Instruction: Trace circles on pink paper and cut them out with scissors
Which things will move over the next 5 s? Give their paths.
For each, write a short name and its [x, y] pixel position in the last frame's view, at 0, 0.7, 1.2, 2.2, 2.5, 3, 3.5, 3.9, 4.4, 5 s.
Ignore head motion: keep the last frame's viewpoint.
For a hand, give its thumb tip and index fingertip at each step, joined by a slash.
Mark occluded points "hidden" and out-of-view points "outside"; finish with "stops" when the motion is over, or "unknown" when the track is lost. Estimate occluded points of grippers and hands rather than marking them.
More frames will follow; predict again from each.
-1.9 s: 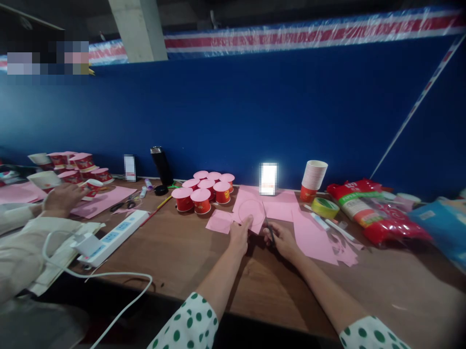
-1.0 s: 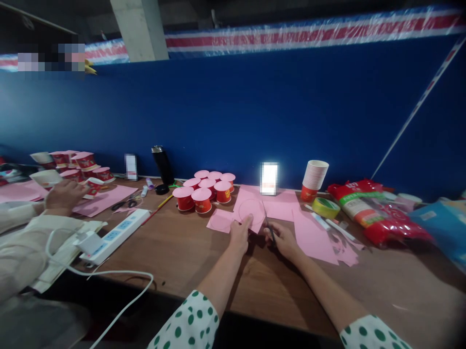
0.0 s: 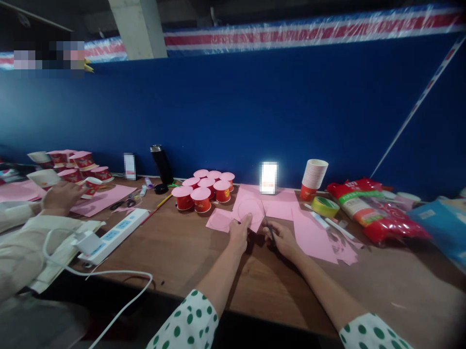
pink paper piece with traced circle: [251, 212] [260, 215] [268, 218] [268, 219] [267, 220] [265, 220] [253, 213] stops
dark-handled scissors: [269, 228] [283, 215] [288, 216] [287, 216] [286, 215] [285, 216] [272, 220] [270, 221] stops
left hand: [252, 213]/[248, 221] [260, 219]/[257, 216] [262, 216]/[259, 212] [270, 223]/[267, 221] [269, 224]/[265, 220] [268, 224]/[264, 220] [256, 215]/[252, 213] stops
right hand: [264, 230]/[261, 225] [273, 218]/[275, 214] [277, 218]/[281, 216] [275, 219]/[282, 213] [273, 221]/[280, 212] [272, 221]/[279, 212] [266, 226]/[265, 220] [265, 227]/[262, 227] stops

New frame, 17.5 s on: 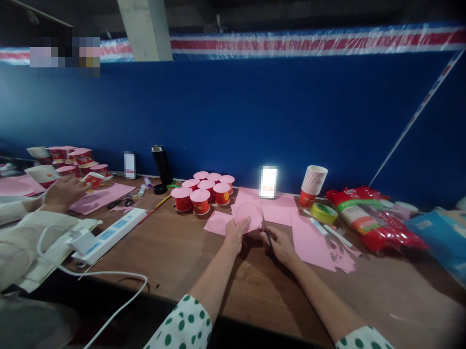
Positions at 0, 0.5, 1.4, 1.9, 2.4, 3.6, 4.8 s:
left hand: [251, 216]/[248, 216] [251, 218]/[249, 217] [252, 219]/[250, 218] [252, 219]/[250, 218] [252, 218]/[250, 218] [252, 218]/[249, 217] [263, 216]/[263, 221]

